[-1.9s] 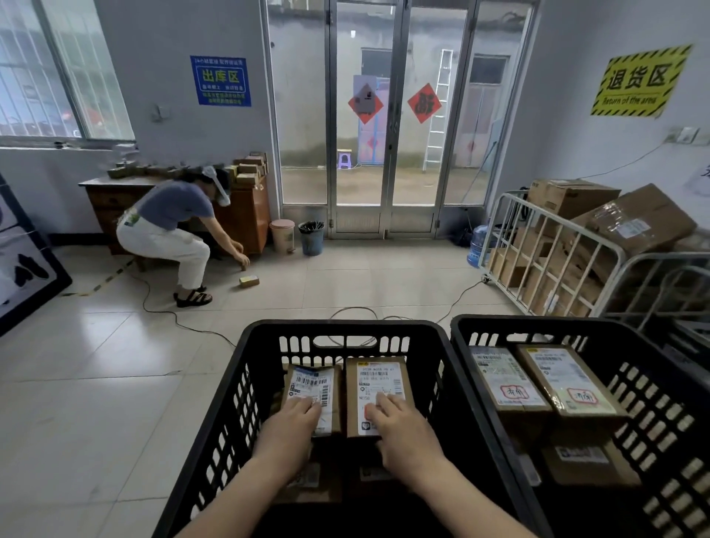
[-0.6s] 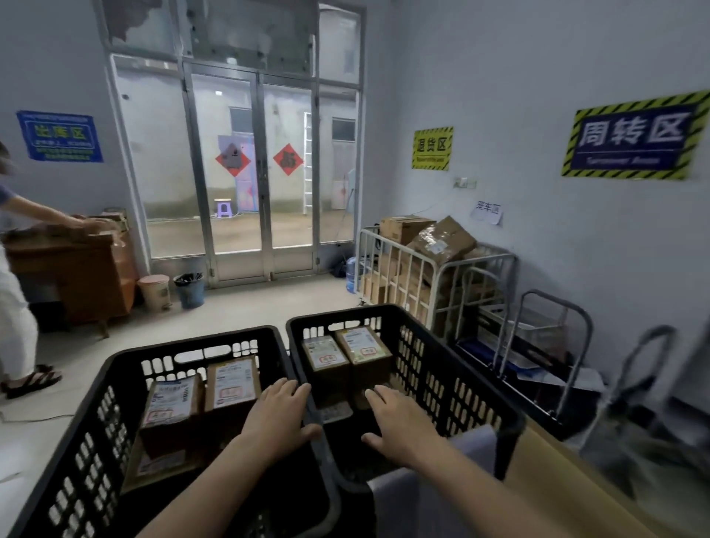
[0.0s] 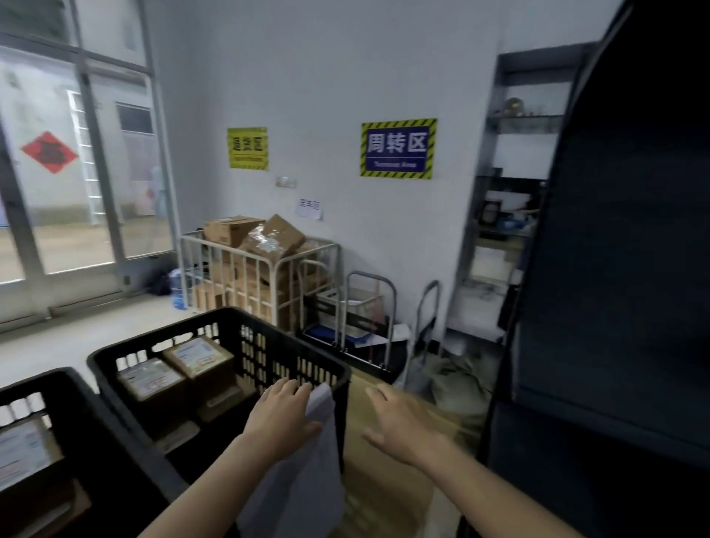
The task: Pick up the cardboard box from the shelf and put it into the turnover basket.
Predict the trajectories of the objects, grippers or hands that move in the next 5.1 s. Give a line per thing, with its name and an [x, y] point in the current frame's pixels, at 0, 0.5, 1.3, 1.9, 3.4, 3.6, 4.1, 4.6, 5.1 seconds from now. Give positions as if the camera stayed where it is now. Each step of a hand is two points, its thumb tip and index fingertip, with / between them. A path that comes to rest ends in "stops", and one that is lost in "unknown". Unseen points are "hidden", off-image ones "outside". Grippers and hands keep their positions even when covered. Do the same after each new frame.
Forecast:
small cardboard box with scribbled label: hidden outside outside outside outside [684, 339] [660, 344] [672, 346] [672, 346]
left hand: [324, 416]/[315, 376] [480, 449]/[463, 397] outside outside [701, 375]/[681, 345] [666, 372]/[647, 342] [636, 385]/[613, 342] [688, 440]/[653, 397] outside
right hand: [361, 427]/[366, 386] [537, 468]/[541, 424] outside outside outside outside [681, 394]/[677, 366] outside outside

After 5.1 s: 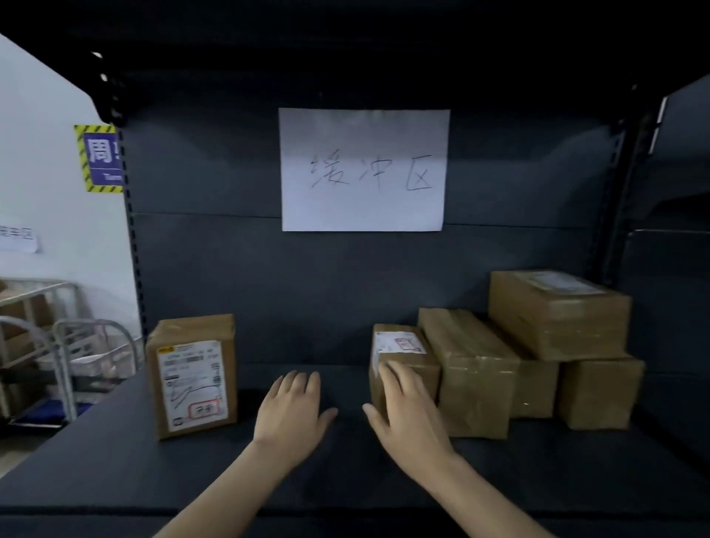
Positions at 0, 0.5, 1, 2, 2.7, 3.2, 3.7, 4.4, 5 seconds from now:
small cardboard box with label folded over its edge: [404, 364] [407, 373] [363, 371] [337, 388] [336, 391] [339, 379] [336, 388] [305, 376] [295, 372]
left hand: [337, 397]/[318, 360] [396, 355]/[387, 356] [341, 352]/[341, 350] [287, 367]/[273, 345] [329, 404]/[308, 382] [301, 380]/[297, 370] [297, 421]/[284, 384] [170, 444]/[145, 423] [192, 429]/[178, 384]
right hand: [363, 399]/[378, 358] [416, 385]/[437, 359] [375, 382]/[387, 358] [377, 383]/[392, 357] [367, 391]/[374, 378] [368, 385]/[377, 368] [360, 410]/[380, 378] [321, 396]/[337, 368] [303, 395]/[320, 360]

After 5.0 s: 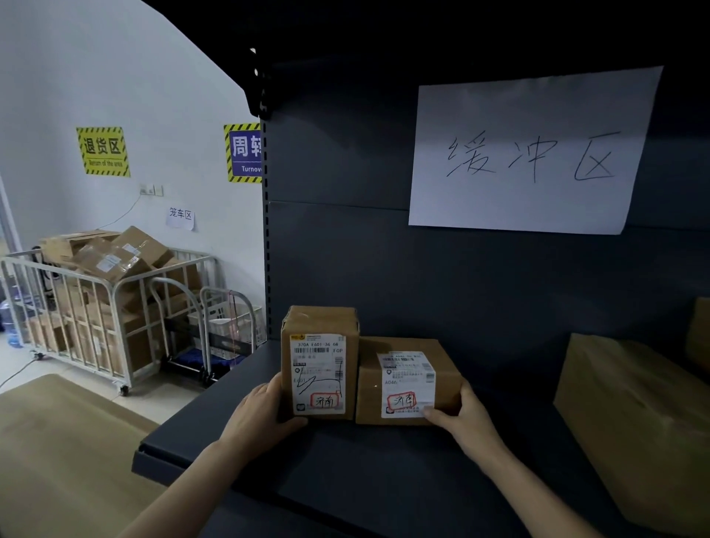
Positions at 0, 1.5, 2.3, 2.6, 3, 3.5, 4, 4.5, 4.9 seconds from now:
small cardboard box with scribbled label: [321, 364] outside hidden outside outside outside outside outside outside
small cardboard box with label folded over its edge: [407, 380] [106, 490] outside outside outside outside outside outside outside
left hand: [307, 420]/[296, 371] outside outside outside outside outside outside outside outside
right hand: [419, 411]/[437, 374] [150, 502]/[171, 442] outside outside outside outside outside outside outside

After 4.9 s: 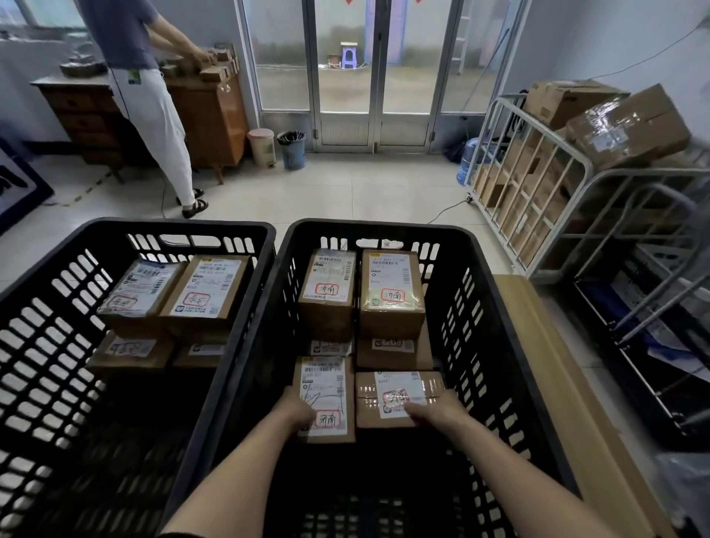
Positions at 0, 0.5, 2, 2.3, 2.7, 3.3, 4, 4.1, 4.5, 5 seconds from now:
small cardboard box with scribbled label: [325, 399] [328, 399] [305, 444] [305, 444] [305, 444] hidden hidden hidden hidden hidden
left hand: [314, 421]/[311, 406] [332, 423]/[332, 373] [363, 430]/[356, 362] [369, 506]/[374, 401] outside unknown
right hand: [403, 411]/[417, 402] [386, 407]/[382, 380] [405, 436]/[430, 369] [425, 512]/[478, 433] outside unknown

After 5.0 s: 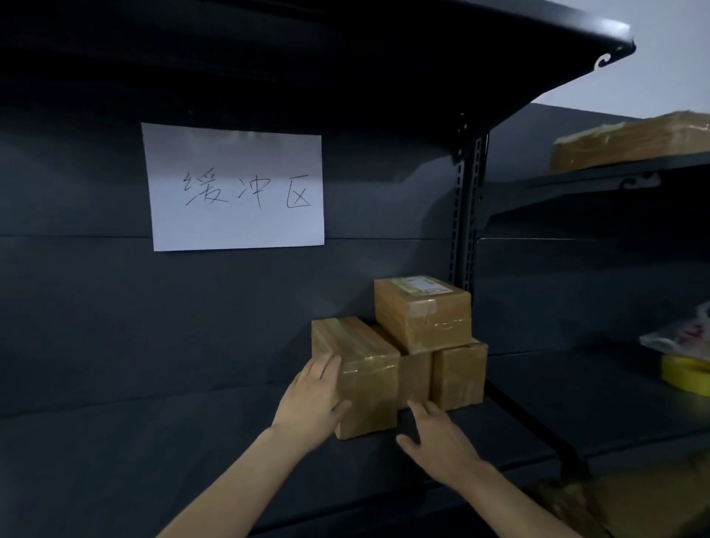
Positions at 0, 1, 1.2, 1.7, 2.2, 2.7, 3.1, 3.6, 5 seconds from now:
large taped cardboard box with pen marks: [356, 375] [278, 392] [276, 394] [253, 365] [243, 373] stops
medium taped cardboard box with yellow-white label: [423, 314] [423, 314] [423, 314] [423, 314] [423, 314] [423, 314] [423, 314] [414, 317] [329, 373]
left hand: [353, 392]/[341, 342] [234, 389]/[245, 404] [238, 375]/[242, 391] [224, 431]/[215, 392] [215, 441]/[182, 401] [262, 475]/[222, 469] [364, 393]/[333, 358] [412, 297]/[396, 315] [318, 428]/[306, 378]
right hand: [395, 429]/[405, 391] [293, 397]/[282, 371] [310, 369]/[316, 364] [287, 417]/[290, 374] [274, 430]/[283, 385] [326, 417]/[328, 373] [408, 390]/[407, 351] [468, 313]/[467, 296] [361, 422]/[367, 373]

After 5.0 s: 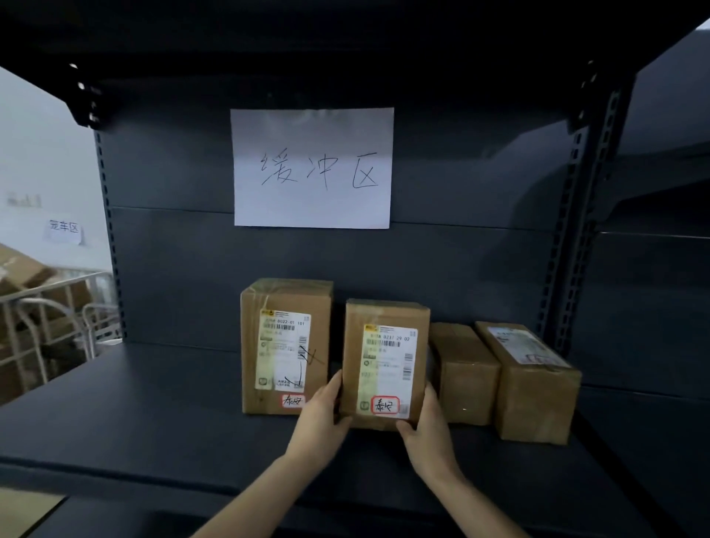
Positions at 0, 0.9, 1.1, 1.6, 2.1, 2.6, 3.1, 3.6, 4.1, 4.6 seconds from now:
large taped cardboard box with pen marks: [286, 347] [286, 347] [284, 347] [285, 344] [281, 343] [200, 370] outside hidden hidden hidden
medium taped cardboard box with yellow-white label: [385, 364] [374, 358] [374, 356] [371, 354] [375, 353] [318, 361] [135, 399] outside hidden hidden
left hand: [350, 418]/[347, 365] [253, 451]/[226, 410] [267, 411]/[243, 363] [273, 406]/[253, 364] [261, 413]/[239, 364] [178, 465]/[141, 402] outside unknown
right hand: [397, 424]/[414, 374] [380, 407]/[398, 361] [378, 405]/[396, 359] [375, 405]/[390, 363] [381, 409]/[394, 364] [327, 429]/[335, 381] [139, 486]/[149, 419] outside unknown

